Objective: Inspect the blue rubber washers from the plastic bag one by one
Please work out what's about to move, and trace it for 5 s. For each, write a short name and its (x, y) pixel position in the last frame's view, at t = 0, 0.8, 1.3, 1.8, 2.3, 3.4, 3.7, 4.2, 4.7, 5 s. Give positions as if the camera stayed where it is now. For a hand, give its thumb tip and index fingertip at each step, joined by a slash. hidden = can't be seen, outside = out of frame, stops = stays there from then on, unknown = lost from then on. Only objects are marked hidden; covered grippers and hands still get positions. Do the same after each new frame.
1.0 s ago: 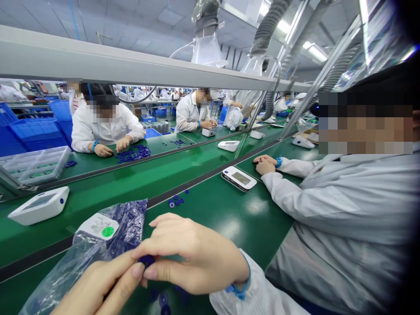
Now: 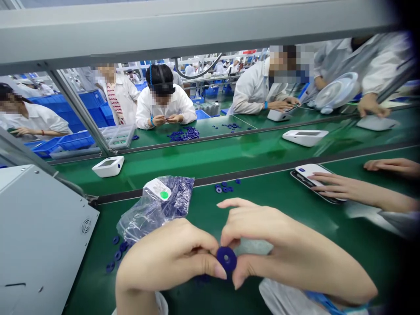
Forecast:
blue rubber washer: (226, 259) (212, 243) hidden hidden hidden hidden hidden hidden hidden hidden
blue rubber washer: hidden hidden hidden hidden (200, 206) (217, 241) (215, 246) (219, 250) (92, 228) (108, 226)
left hand: (237, 270)/(216, 285) (214, 239)/(203, 256) (116, 214)/(112, 224) unknown
right hand: (224, 281)/(231, 264) (212, 249)/(219, 249) (206, 235)/(207, 229) (208, 234)/(204, 225) (220, 210)/(209, 196) (239, 229)/(216, 234) (239, 233)/(228, 237) (228, 240)/(214, 241) (284, 197)/(285, 210) (243, 200)/(244, 206)

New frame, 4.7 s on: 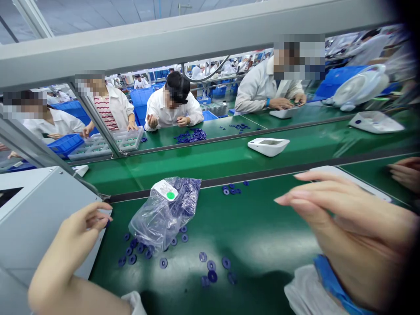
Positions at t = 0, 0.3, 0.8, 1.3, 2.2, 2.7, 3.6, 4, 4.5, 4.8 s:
blue rubber washer: (107, 224) (120, 223) (126, 229) hidden hidden hidden hidden hidden hidden hidden
blue rubber washer: (211, 265) (211, 265) (211, 265) (211, 265) (211, 265) (211, 265) (211, 265) (211, 267) (233, 270) hidden
handful of blue rubber washers: hidden hidden hidden hidden hidden hidden (229, 272) (232, 277) (235, 283) (232, 280)
left hand: (109, 218)/(111, 209) (122, 222)/(126, 217) (130, 227)/(132, 219) (135, 211)/(134, 212) (130, 204)/(131, 201) (129, 207)/(131, 202) (134, 209)/(136, 205) (140, 210)/(140, 204) stops
right hand: (289, 200)/(289, 211) (249, 201)/(249, 208) (230, 221)/(228, 224) (220, 261)/(228, 261) (227, 276)/(226, 272) (224, 264)/(229, 269) (219, 258)/(215, 250) (207, 279)/(214, 279) (230, 268)/(231, 271) (224, 267)/(233, 273)

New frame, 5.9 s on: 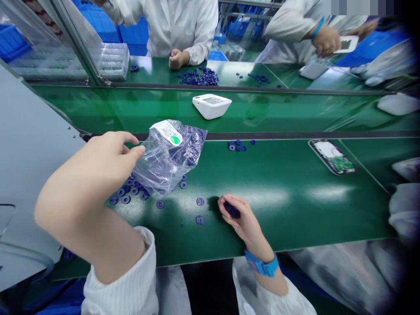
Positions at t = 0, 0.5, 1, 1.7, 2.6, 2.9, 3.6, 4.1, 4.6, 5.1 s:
blue rubber washer: (200, 201) (200, 201) (205, 199) (260, 212) (262, 217) (267, 213) (267, 209) (274, 211) (273, 214) (282, 209)
left hand: (147, 145)/(139, 148) (147, 147)/(141, 155) (147, 150)/(143, 151) (262, 231)/(232, 234) (268, 239)/(244, 227) (262, 227)/(249, 224) (277, 216)/(261, 219) (281, 211)/(271, 223) (293, 232)/(270, 214) (289, 218)/(260, 218)
right hand: (223, 195)/(221, 204) (215, 196)/(217, 207) (209, 199)/(204, 202) (267, 208)/(259, 226) (262, 205)/(261, 229) (270, 203)/(267, 230) (260, 214)/(262, 232) (287, 205)/(267, 229) (280, 215)/(258, 231) (286, 209)/(273, 235)

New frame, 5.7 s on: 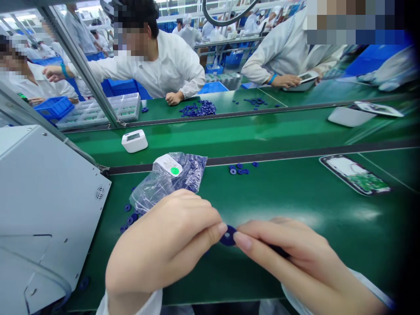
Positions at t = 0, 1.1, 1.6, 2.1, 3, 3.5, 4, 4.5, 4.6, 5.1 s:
blue rubber washer: (228, 235) (244, 166) hidden hidden hidden hidden hidden hidden hidden hidden
blue rubber washer: hidden hidden hidden hidden hidden hidden (223, 187) (220, 198) (219, 203) (220, 212)
handful of blue rubber washers: hidden hidden (247, 162) (229, 188) hidden hidden (222, 206) (211, 214) (207, 216) (205, 217)
right hand: (236, 242)/(236, 254) (242, 162)/(247, 168) (236, 147)/(235, 154) (222, 180)/(221, 177) unknown

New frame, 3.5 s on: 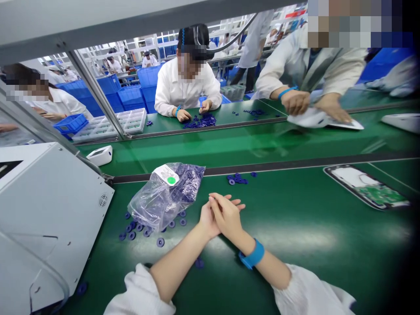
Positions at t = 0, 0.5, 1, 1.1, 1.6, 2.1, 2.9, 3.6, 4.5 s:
blue rubber washer: hidden (217, 197) (213, 207) (212, 212) (211, 220) (212, 244) (212, 242) (212, 244) (214, 234)
handful of blue rubber washers: hidden (217, 216) (205, 224) (201, 225) (197, 226) hidden hidden hidden hidden
left hand: (224, 197)/(232, 197) (216, 196)/(227, 197) (214, 207)/(227, 217) (211, 209)/(221, 221) (208, 218)/(215, 229) (207, 243)/(212, 253) (207, 243)/(215, 252) (208, 249)/(217, 252) (212, 233)/(217, 242)
right hand: (212, 200)/(207, 195) (213, 198)/(214, 193) (213, 203)/(214, 199) (211, 208)/(212, 205) (210, 217)/(210, 218) (215, 253)/(208, 243) (217, 250)/(210, 242) (216, 251)/(210, 245) (215, 239)/(212, 233)

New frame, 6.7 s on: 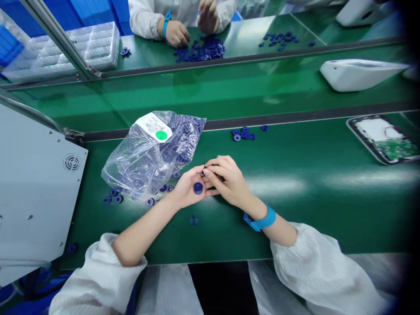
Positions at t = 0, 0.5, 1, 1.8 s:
left hand: (204, 167)/(214, 169) (213, 182)/(215, 189) (212, 189)/(216, 193) unknown
right hand: (207, 173)/(203, 176) (215, 175)/(217, 188) (211, 183)/(212, 188) unknown

